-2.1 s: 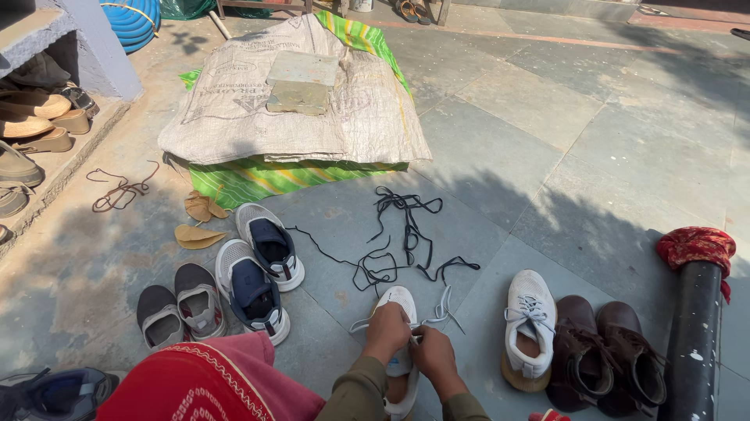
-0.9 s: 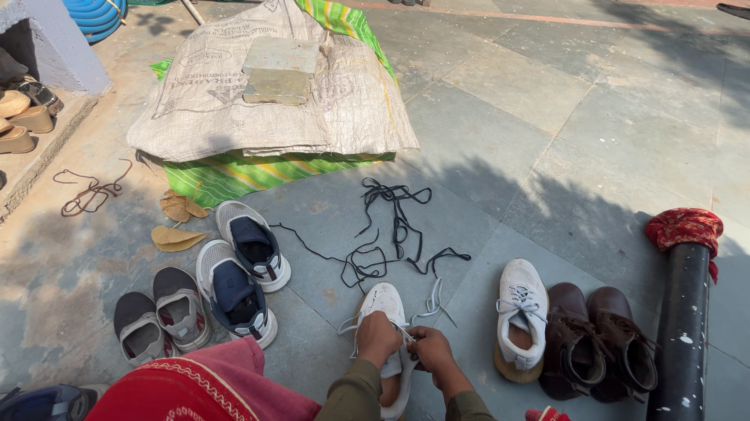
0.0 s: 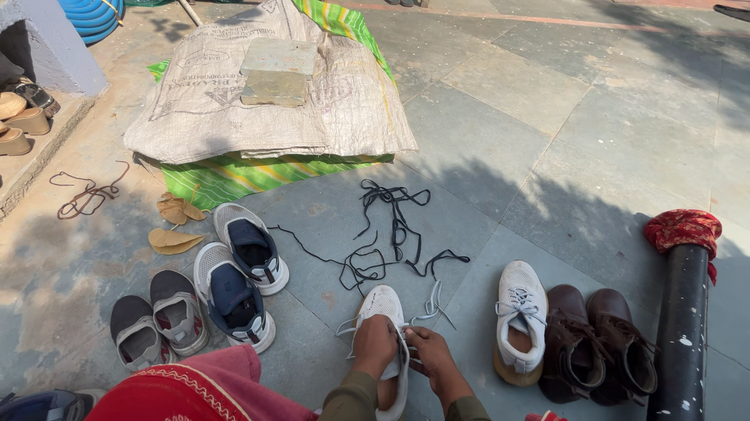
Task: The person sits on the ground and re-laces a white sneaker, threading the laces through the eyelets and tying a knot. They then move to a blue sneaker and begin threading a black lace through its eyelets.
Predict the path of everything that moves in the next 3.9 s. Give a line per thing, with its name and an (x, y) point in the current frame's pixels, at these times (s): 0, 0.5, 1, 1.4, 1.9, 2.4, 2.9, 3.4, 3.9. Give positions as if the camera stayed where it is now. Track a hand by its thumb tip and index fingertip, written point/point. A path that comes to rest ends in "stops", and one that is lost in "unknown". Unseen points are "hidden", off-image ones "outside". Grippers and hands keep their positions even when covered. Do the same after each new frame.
light grey shoelace: (409, 324) (413, 315) (434, 279) (407, 299) (412, 302) (418, 318) stops
left hand: (392, 332)/(391, 333) (395, 329)/(387, 328) (401, 310)/(397, 305) (404, 280)/(400, 280) (382, 336)/(378, 326) (378, 337)/(377, 325) (376, 335)/(377, 322) (377, 337)/(378, 325) (383, 340)/(389, 323)
right hand: (406, 333)/(402, 333) (408, 319)/(406, 321) (497, 210)/(495, 213) (400, 309)/(396, 314) (413, 289)/(405, 302) (430, 310)/(437, 302) (401, 324)/(408, 326) (404, 327)/(410, 332) (407, 325)/(414, 326)

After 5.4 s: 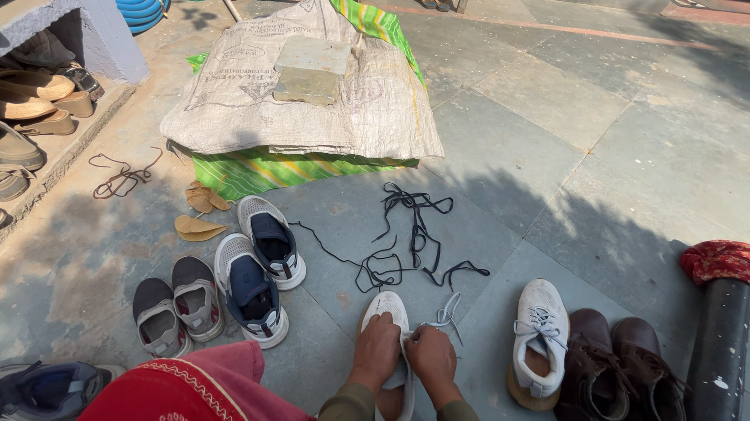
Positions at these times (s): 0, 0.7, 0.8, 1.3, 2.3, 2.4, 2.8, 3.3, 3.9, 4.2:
white sneaker: (390, 355) (393, 357) (396, 357) (394, 357) (396, 364) (396, 366) (390, 365) (398, 364) (388, 391) (388, 391)
light grey shoelace: (427, 325) (423, 331) (424, 333) (420, 338) (421, 338) (420, 339) (414, 330) (418, 340) (413, 338) (398, 333)
left hand: (394, 340)/(393, 340) (396, 341)/(396, 341) (397, 342)/(399, 342) (395, 351)/(398, 344) (373, 334)/(379, 330) (371, 336)/(377, 332) (384, 346)/(386, 342) (387, 342)/(389, 339) (408, 285)/(415, 297) (390, 279)/(390, 274)
right hand: (409, 343)/(414, 343) (411, 350)/(413, 356) (414, 348)/(423, 346) (416, 323)/(414, 318) (420, 327)/(414, 319) (423, 321)/(419, 314) (406, 335)/(413, 326) (412, 322)/(409, 319) (411, 293)/(408, 290) (399, 334)/(399, 329)

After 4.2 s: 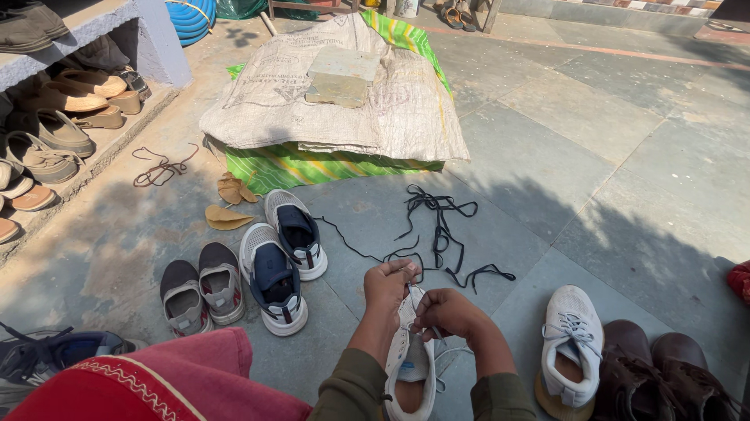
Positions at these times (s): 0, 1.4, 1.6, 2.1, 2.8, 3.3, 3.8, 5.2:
light grey shoelace: (420, 318) (436, 328) (435, 332) (440, 335) (405, 333) (404, 332) (402, 332) (411, 315)
left hand: (413, 263)/(412, 260) (414, 280)/(406, 254) (432, 305)/(424, 264) (417, 339)/(400, 327) (391, 338)/(390, 331) (389, 340)/(392, 331) (389, 341)/(392, 331) (410, 310)/(406, 304)
right hand: (420, 319)/(420, 315) (447, 272)/(444, 279) (425, 268)/(419, 284) (448, 269)/(446, 269) (409, 336)/(407, 333) (409, 335)/(410, 332) (406, 335)/(407, 332) (414, 318)/(415, 320)

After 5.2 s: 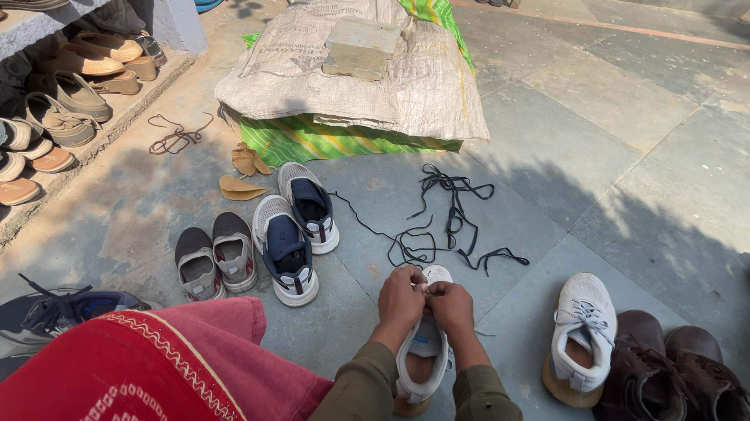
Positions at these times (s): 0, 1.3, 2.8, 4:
light grey shoelace: (424, 294) (435, 282) (417, 303) (435, 294)
left hand: (423, 289)/(420, 282) (432, 260)/(432, 263) (402, 292)/(398, 301) (413, 265)/(410, 268)
right hand: (426, 297)/(427, 299) (427, 299)/(428, 299) (424, 312)/(428, 304) (465, 265)/(468, 264)

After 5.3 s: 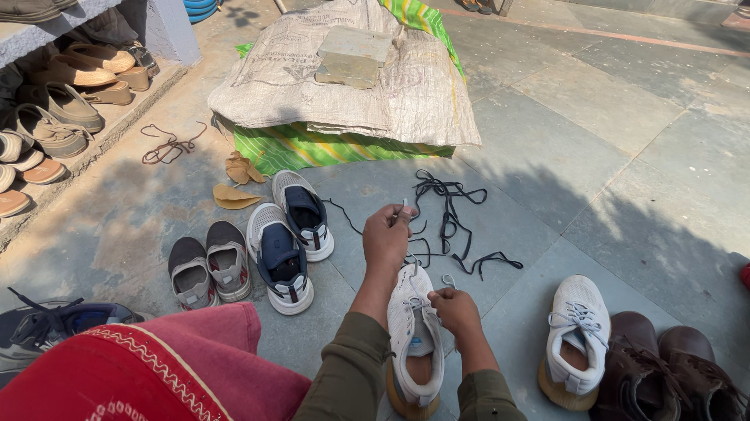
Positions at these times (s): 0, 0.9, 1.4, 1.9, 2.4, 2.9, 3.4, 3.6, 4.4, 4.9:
light grey shoelace: (417, 292) (411, 293) (429, 308) (435, 313) (436, 313) (436, 314) (434, 315) (435, 313) (452, 289) (446, 286)
left hand: (410, 214)/(417, 218) (401, 239)/(413, 241) (423, 301)/(425, 299) (423, 313)/(424, 312) (421, 313)/(418, 313) (422, 316)/(420, 316) (425, 320)/(423, 318) (428, 318)/(425, 315) (437, 314)/(433, 308) (461, 247)/(459, 248)
right hand: (428, 293)/(428, 299) (405, 306)/(403, 319) (437, 326)/(434, 319) (446, 324)/(440, 318) (446, 324)/(439, 319) (446, 324)/(440, 319) (443, 321)/(439, 317) (439, 314)/(435, 318) (514, 204)/(509, 209) (447, 283)/(442, 290)

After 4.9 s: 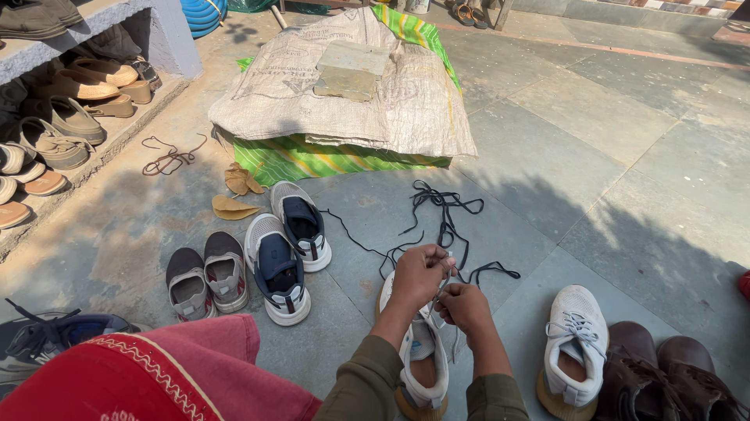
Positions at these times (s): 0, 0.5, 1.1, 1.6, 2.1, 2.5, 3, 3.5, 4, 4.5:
light grey shoelace: (438, 298) (438, 299) (441, 307) (416, 303) (410, 310) (428, 314) (417, 310) (418, 309) (445, 303) (438, 291)
left hand: (453, 259)/(451, 261) (433, 292)/(416, 294) (425, 345)/(403, 316) (402, 328)/(402, 320) (400, 332)/(404, 320) (400, 330)/(402, 322) (401, 328)/(401, 321) (402, 329)/(405, 320) (425, 310)/(416, 291) (404, 257)/(409, 259)
right hand: (441, 295)/(435, 302) (451, 281)/(444, 281) (467, 276)/(477, 267) (428, 288)/(429, 287) (415, 323)/(415, 320) (460, 293)/(458, 293) (434, 312)/(434, 306) (436, 317)/(441, 316) (460, 266)/(460, 266) (467, 256)/(470, 258)

